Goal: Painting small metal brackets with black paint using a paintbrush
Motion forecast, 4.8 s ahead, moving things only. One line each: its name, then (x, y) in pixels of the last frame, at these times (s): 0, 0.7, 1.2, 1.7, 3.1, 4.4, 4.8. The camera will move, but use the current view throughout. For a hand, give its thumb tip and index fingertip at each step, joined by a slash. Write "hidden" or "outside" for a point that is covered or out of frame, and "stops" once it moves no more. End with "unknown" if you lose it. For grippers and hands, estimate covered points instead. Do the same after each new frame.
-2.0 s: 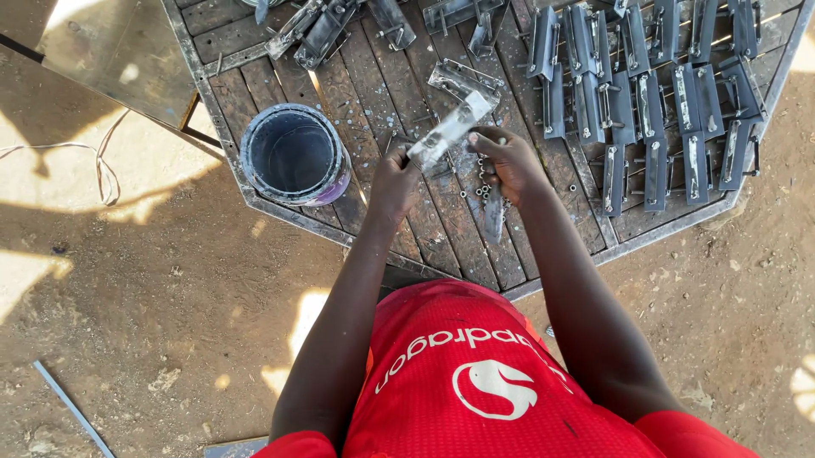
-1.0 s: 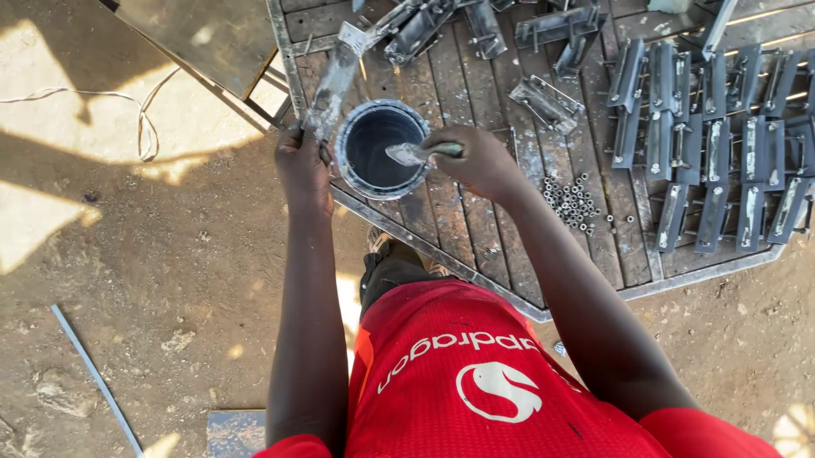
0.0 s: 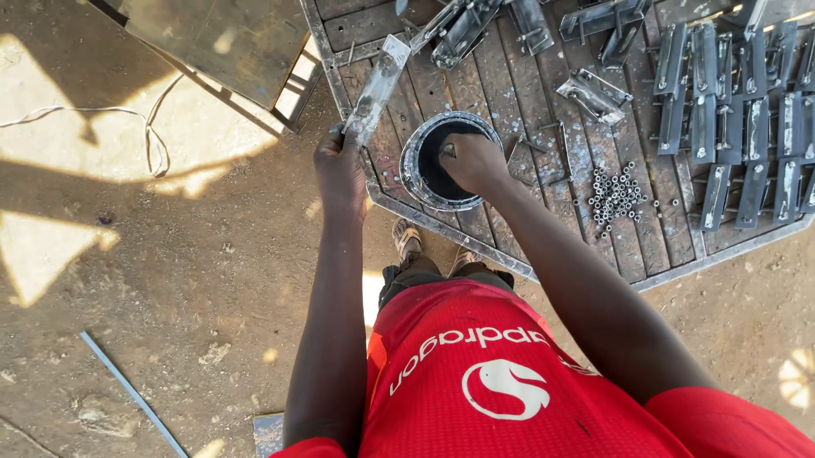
metal angle bracket: (376, 92) (407, 88) (408, 90) (442, 119) (439, 160) (445, 159) (443, 149)
paintbrush: (448, 149) (461, 196) (518, 165) (539, 133) (491, 138) (521, 133) (575, 124)
left hand: (356, 128)/(357, 124) (381, 121)/(384, 131) (379, 126)/(384, 134) (409, 139)/(411, 151) (412, 156)/(421, 174) (401, 165)/(410, 179) (407, 169)/(407, 176)
right hand: (446, 155)/(446, 149) (465, 203)/(461, 191) (522, 163)/(527, 157) (587, 112)/(563, 121) (523, 118)/(518, 128) (552, 115)/(550, 128) (592, 125)/(595, 120)

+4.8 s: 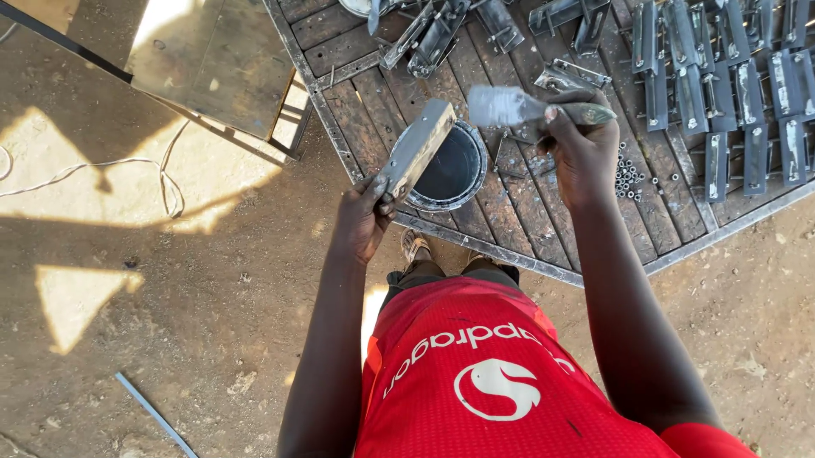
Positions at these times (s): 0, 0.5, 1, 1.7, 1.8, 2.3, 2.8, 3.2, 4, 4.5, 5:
metal angle bracket: (418, 153) (433, 141) (445, 115) (490, 129) (484, 127) (515, 141) (496, 129) (519, 136) (480, 118) (523, 128) (482, 126)
paintbrush: (535, 111) (522, 137) (515, 181) (548, 141) (561, 167) (599, 77) (585, 169) (614, 85) (581, 208) (674, 40) (633, 125)
left hand: (386, 176)/(387, 183) (409, 174)/(414, 174) (432, 167)/(423, 166) (474, 175)/(470, 173) (466, 173)/(462, 173) (492, 181)/(488, 181) (478, 173)/(475, 174) (495, 181)/(492, 181) (468, 165)/(467, 166) (496, 175)/(496, 171) (465, 160)/(458, 163)
right hand: (551, 109)/(554, 104) (552, 152)/(538, 135) (545, 200)/(529, 181) (561, 167)/(556, 148) (588, 171)/(566, 169) (636, 52)/(622, 60) (602, 173)/(587, 171) (624, 105)/(621, 88) (600, 215)/(590, 214) (689, 56)/(673, 40) (678, 109)/(652, 121)

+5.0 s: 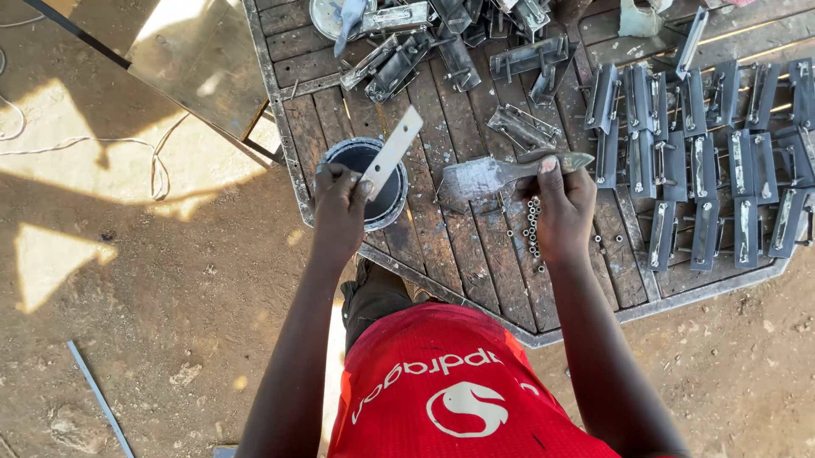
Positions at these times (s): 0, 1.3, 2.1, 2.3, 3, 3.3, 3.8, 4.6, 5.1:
metal angle bracket: (390, 153) (361, 126) (401, 174) (395, 171) (381, 161) (329, 164) (282, 153) (281, 177) (335, 173)
paintbrush: (512, 172) (499, 194) (471, 151) (470, 153) (442, 165) (422, 164) (374, 154) (352, 166) (422, 160)
left hand: (367, 182)/(364, 185) (315, 174)/(318, 182) (387, 185)/(388, 182) (390, 174)/(387, 171) (366, 173)/(374, 189) (291, 190)/(301, 190) (249, 188)/(259, 184) (252, 209)/(263, 208) (301, 199)/(311, 204)
right hand: (549, 162)/(532, 171) (506, 170)/(499, 179) (410, 189)/(404, 170) (406, 192)/(406, 170) (374, 185)/(381, 188) (405, 164)/(411, 160) (382, 154)/(375, 143) (357, 170)/(352, 160) (430, 154)/(433, 156)

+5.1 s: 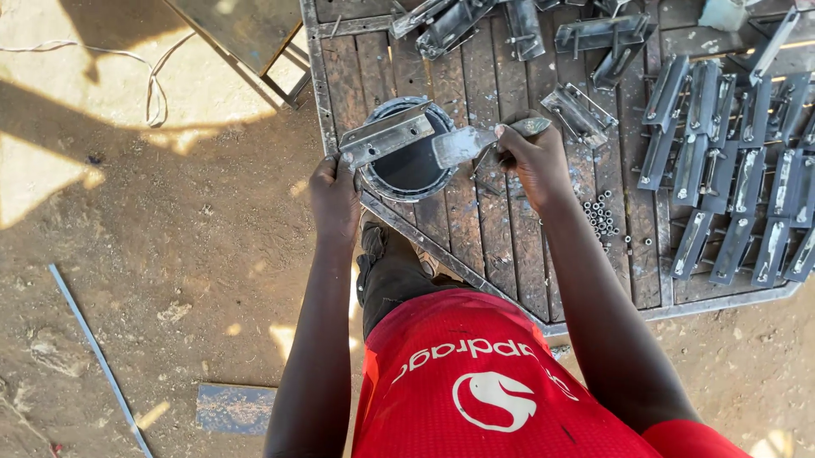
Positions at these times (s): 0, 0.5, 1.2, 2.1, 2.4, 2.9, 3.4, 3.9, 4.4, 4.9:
metal angle bracket: (387, 136) (403, 142) (397, 144) (393, 137) (389, 134) (395, 130) (400, 128) (391, 124) (390, 107) (397, 119)
paintbrush: (489, 137) (460, 131) (464, 122) (498, 117) (501, 117) (501, 108) (483, 105) (489, 115) (448, 118) (419, 122)
left hand: (346, 160)/(357, 167) (378, 153)/(387, 162) (356, 166)/(365, 172) (345, 159)/(355, 161) (343, 157)/(353, 157) (350, 151)/(358, 155) (353, 147)/(364, 154) (353, 150)/(364, 154) (359, 135)/(370, 139) (362, 137)/(377, 141)
right hand: (499, 132)/(502, 135) (479, 108)/(480, 116) (476, 104)/(480, 112) (508, 104)/(510, 114) (520, 100)/(521, 113) (522, 88)/(524, 99) (496, 88)/(498, 96) (502, 124)/(496, 115) (455, 129)/(451, 118) (435, 132)/(429, 120)

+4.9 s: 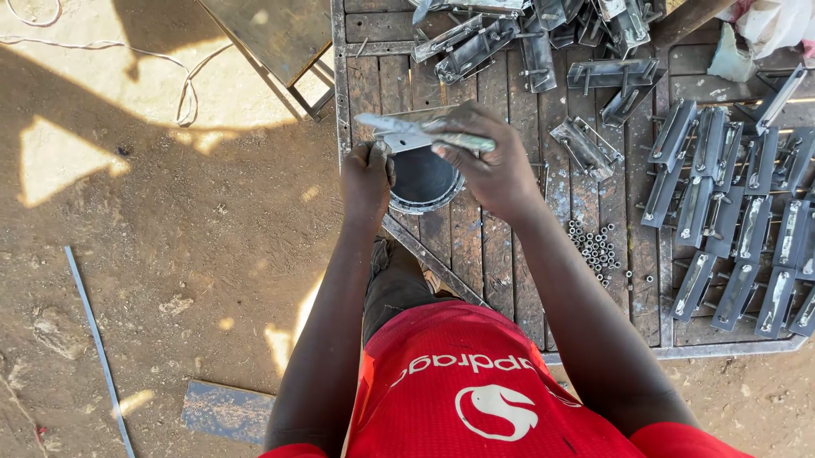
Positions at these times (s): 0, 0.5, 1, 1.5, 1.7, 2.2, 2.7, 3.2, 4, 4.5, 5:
metal angle bracket: (410, 132) (413, 132) (407, 117) (404, 119) (405, 117) (415, 117) (426, 111) (421, 115) (418, 116) (435, 138) (439, 137)
paintbrush: (427, 132) (461, 121) (496, 99) (437, 110) (497, 88) (455, 122) (426, 139) (459, 132) (550, 97) (480, 131) (517, 129)
left hand: (375, 146)/(389, 151) (384, 151)/(394, 156) (370, 145)/(382, 150) (366, 145)/(376, 148) (364, 148)/(371, 155) (375, 147)/(383, 156) (381, 144)/(388, 152) (376, 147)/(380, 152) (367, 145)/(373, 152) (389, 149)/(396, 156) (392, 148)/(398, 156)
right hand: (441, 143)/(437, 131) (468, 125)/(469, 115) (496, 118)/(497, 105) (442, 121)/(446, 108) (498, 99)/(509, 82) (465, 137)/(469, 125) (442, 160)/(438, 150) (474, 154)/(461, 132) (551, 113)/(557, 93) (490, 138)/(484, 128) (524, 143)/(526, 132)

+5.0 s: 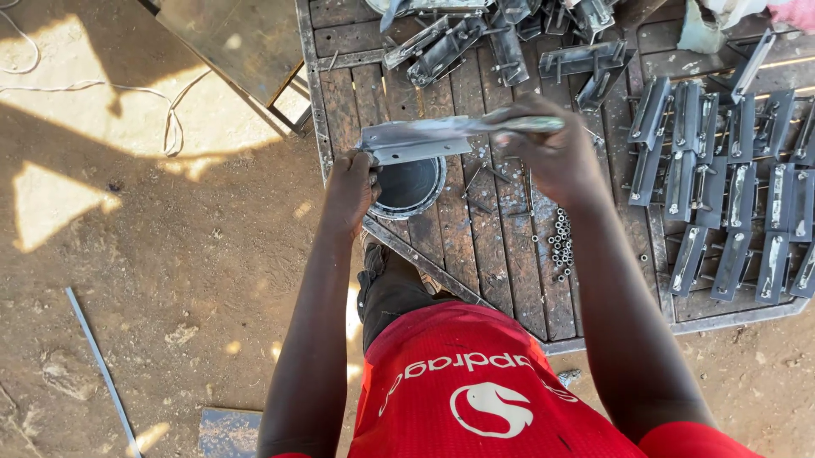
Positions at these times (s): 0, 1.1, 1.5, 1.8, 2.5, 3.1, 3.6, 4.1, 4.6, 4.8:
metal angle bracket: (414, 141) (387, 132) (388, 140) (393, 131) (401, 121) (402, 111) (400, 129) (417, 118) (418, 122) (413, 124)
paintbrush: (484, 126) (445, 135) (394, 127) (414, 117) (448, 100) (539, 91) (461, 114) (518, 97) (504, 109) (464, 119)
left hand: (369, 158)/(376, 165) (359, 155)/(362, 160) (356, 152)/(366, 159) (362, 143)/(380, 161) (361, 149)/(372, 156) (351, 138)/(361, 145) (371, 140)/(373, 149) (366, 135)/(375, 143) (372, 139)/(386, 145) (378, 138)/(390, 144)
right hand: (492, 140)/(493, 128) (458, 148)/(449, 131) (412, 137)/(403, 122) (421, 129)/(421, 115) (448, 113)/(453, 95) (561, 80)/(562, 90) (475, 99)/(475, 111) (532, 87)/(534, 94) (532, 98)/(527, 101) (485, 110)/(483, 111)

